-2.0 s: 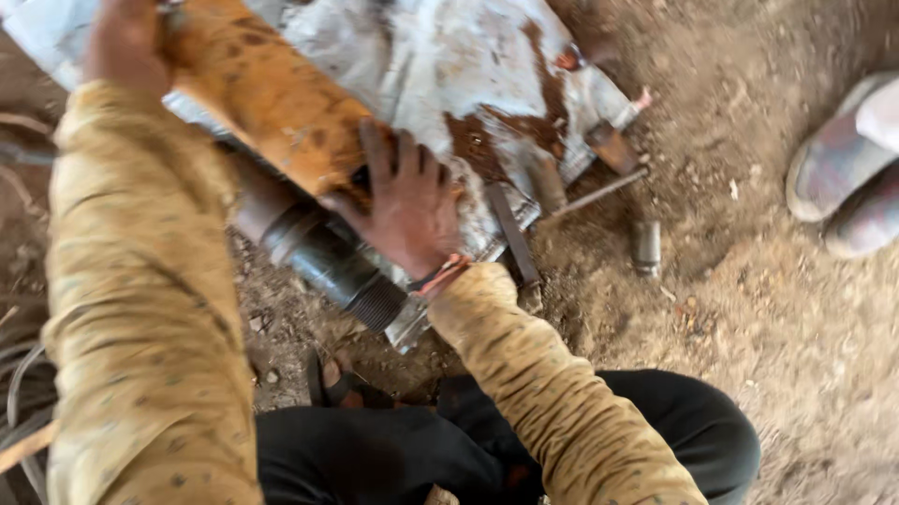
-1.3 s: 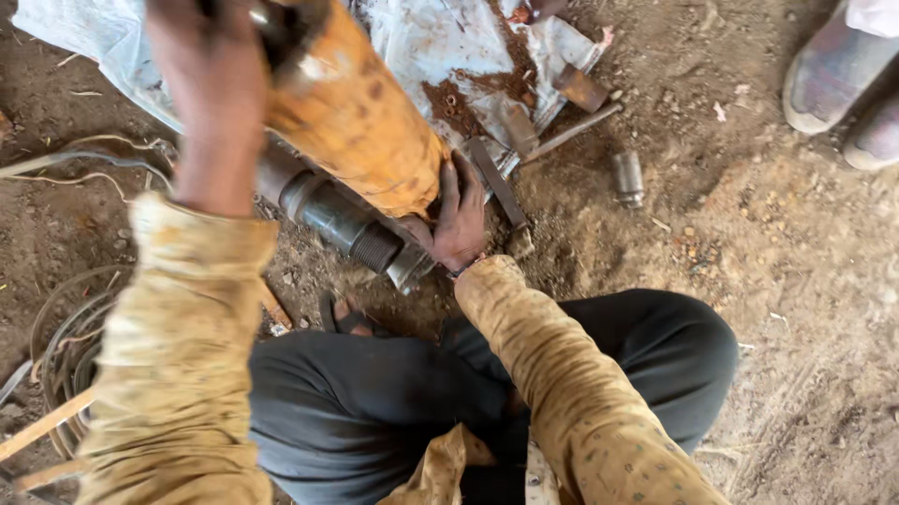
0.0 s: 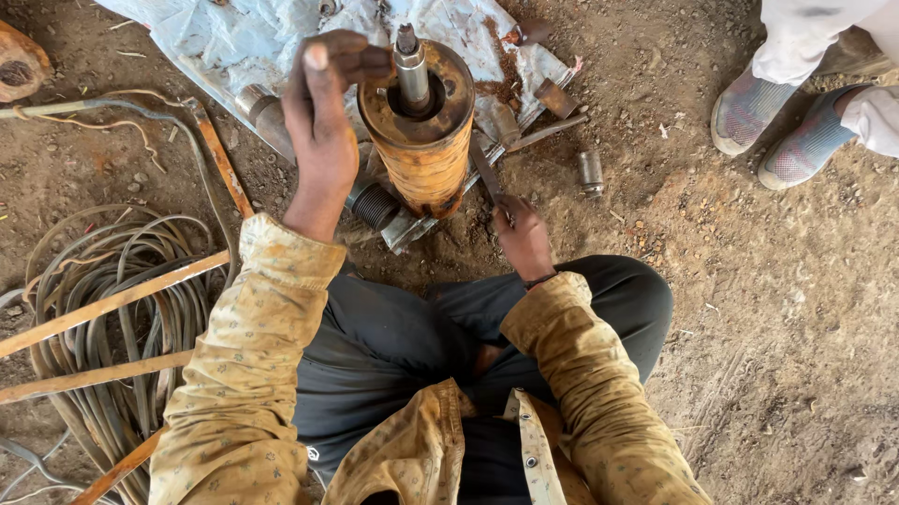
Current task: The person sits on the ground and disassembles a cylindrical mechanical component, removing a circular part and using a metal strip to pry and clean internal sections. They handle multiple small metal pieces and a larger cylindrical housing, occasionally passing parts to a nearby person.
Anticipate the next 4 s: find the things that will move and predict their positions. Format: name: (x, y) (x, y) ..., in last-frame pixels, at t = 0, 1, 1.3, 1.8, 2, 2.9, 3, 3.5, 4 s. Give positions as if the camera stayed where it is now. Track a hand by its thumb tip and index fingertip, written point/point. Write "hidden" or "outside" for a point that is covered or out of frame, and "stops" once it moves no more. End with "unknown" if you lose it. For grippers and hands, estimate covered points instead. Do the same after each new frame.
rusty orange cylindrical pump body with shaft: (419, 133) (405, 111) (393, 116) stops
left hand: (318, 56)/(363, 44) (449, 155)/(358, 42) (444, 151)/(360, 43) stops
right hand: (501, 214)/(496, 204) (368, 15)/outside outside/(393, 35) outside/(417, 28) outside/(422, 29) outside/(418, 25) outside/(419, 24) outside/(417, 31) outside/(412, 18)

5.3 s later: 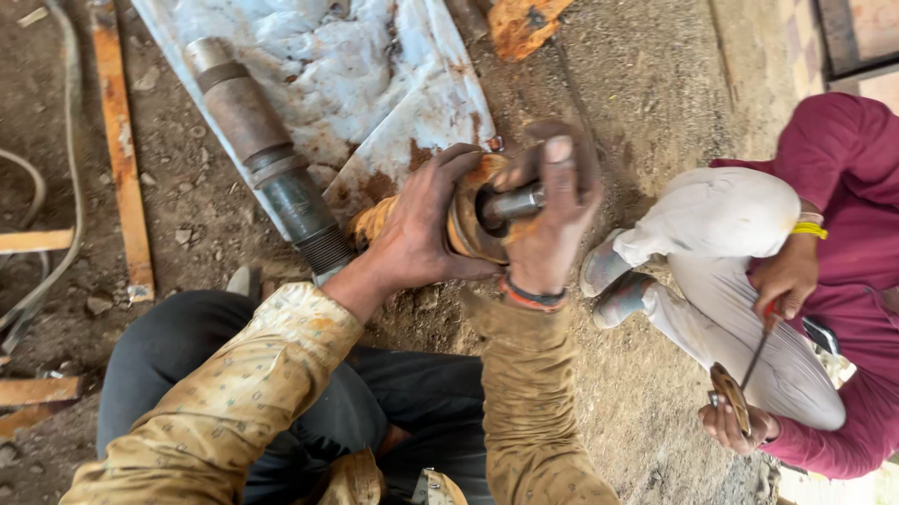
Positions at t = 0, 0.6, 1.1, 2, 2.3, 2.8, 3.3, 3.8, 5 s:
rusty orange cylindrical pump body with shaft: (457, 213) (378, 194) (431, 194) (429, 216) (410, 221) stops
left hand: (499, 274)/(479, 149) (469, 212)/(450, 126) (460, 236)/(446, 153) (460, 237)/(438, 142) (433, 208)/(422, 134) (366, 156)/(366, 118) (330, 147)/(353, 131) (307, 144)/(334, 128) outside
right hand: (573, 138)/(540, 149) (539, 50)/(501, 92) (521, 113)/(497, 153) (573, 259)/(569, 247) (525, 273)/(522, 270) (486, 263)/(482, 255) (479, 262)/(476, 260) (481, 270)/(475, 261) (464, 279)/(458, 273)

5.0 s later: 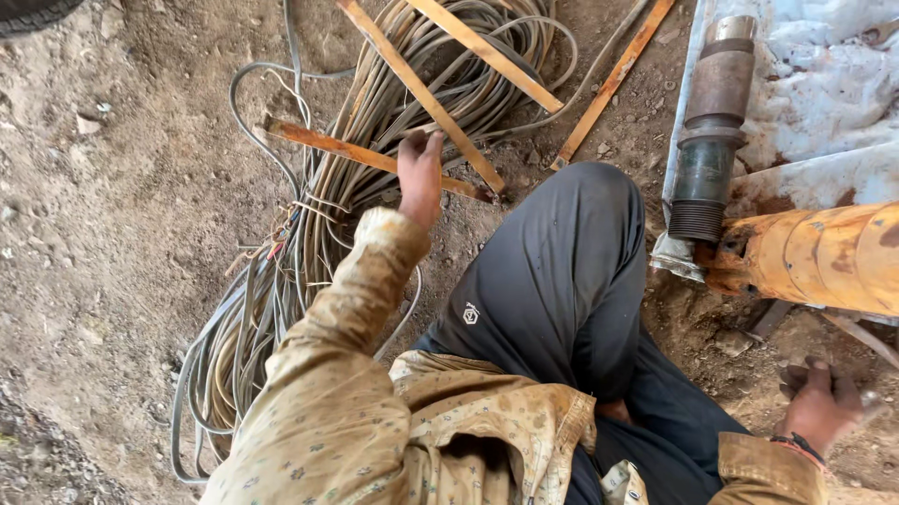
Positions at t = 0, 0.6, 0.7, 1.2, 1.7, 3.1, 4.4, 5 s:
rusty metal strip with bent ends: (421, 93) (421, 93) (421, 93) (427, 102) (419, 96) (380, 103) (251, 99) (768, 162)
small steel bolt: hidden hidden hidden hidden hidden (524, 178) (531, 183) (743, 273)
left hand: (439, 133)/(431, 131) (448, 188)/(440, 147) (436, 201)/(435, 159) (459, 127)/(447, 129) (423, 98)/(427, 100) (365, 42)/(383, 82) (336, 106)/(394, 127) (806, 162)/(744, 204)
right hand: (823, 366)/(815, 356) (817, 369)/(808, 361) (818, 369)/(811, 360) (821, 369)/(808, 361) (819, 366)/(805, 358) (529, 193)/(533, 184) (547, 191)/(537, 188) (740, 294)/(783, 266)

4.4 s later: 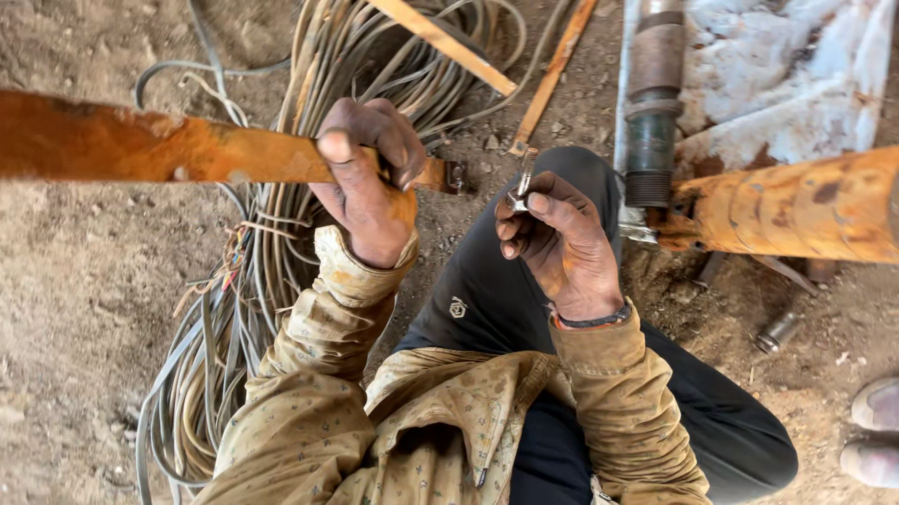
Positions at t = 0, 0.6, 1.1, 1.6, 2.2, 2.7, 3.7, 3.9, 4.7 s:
rusty metal strip with bent ends: (239, 154) (815, 194) outside (874, 168) outside outside outside outside outside
small steel bolt: (523, 189) (740, 264) (765, 299) outside outside outside outside outside outside
left hand: (333, 145)/(386, 152) (841, 190)/(757, 213) outside/(864, 210) outside outside outside unknown
right hand: (541, 196)/(528, 193) (735, 280)/(777, 256) (775, 298)/(812, 277) outside outside outside outside outside outside

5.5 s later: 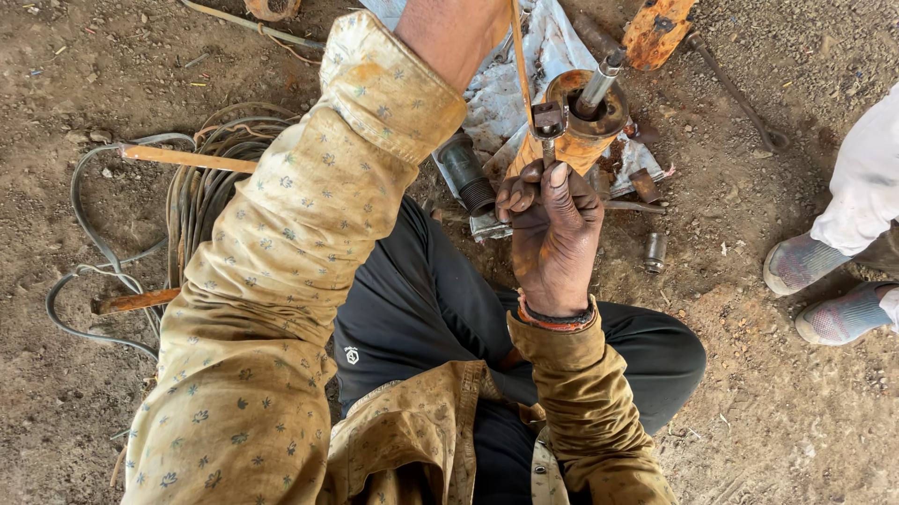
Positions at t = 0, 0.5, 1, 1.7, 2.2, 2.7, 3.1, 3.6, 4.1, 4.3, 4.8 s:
rusty metal strip with bent ends: hidden hidden hidden outside (735, 197) (689, 346) (656, 312) (663, 275) (653, 258) (652, 257) (663, 270)
right hand: (564, 172)/(537, 184) (560, 171)/(530, 182) (566, 188)/(579, 170) (533, 208)/(550, 198) (608, 243)/(612, 243) (547, 269)/(568, 261) (549, 245)/(566, 238) (549, 240)/(560, 233) (548, 234)/(556, 227) stops

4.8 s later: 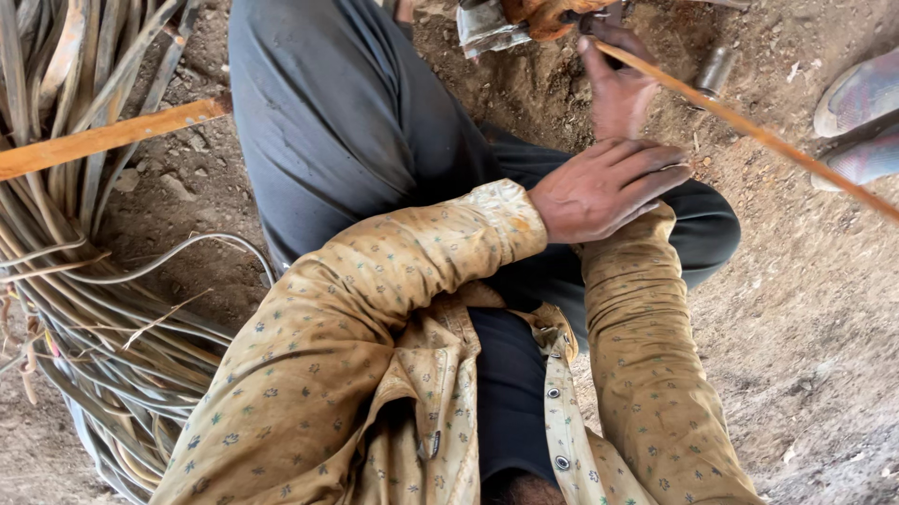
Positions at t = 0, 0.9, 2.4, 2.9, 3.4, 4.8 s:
rusty metal strip with bent ends: (744, 126) (725, 158) (752, 100) (745, 83) (780, 57) outside
left hand: (649, 208)/(690, 161) (741, 186)/(758, 149) (815, 132)/(813, 95) (815, 110)/(816, 76) (661, 100)/(663, 79) (574, 68)/(565, 58)
right hand: (582, 42)/(592, 30) (575, 49)/(612, 28) (587, 35)/(588, 37) (577, 52)/(583, 54) (700, 21)/(694, 27) outside

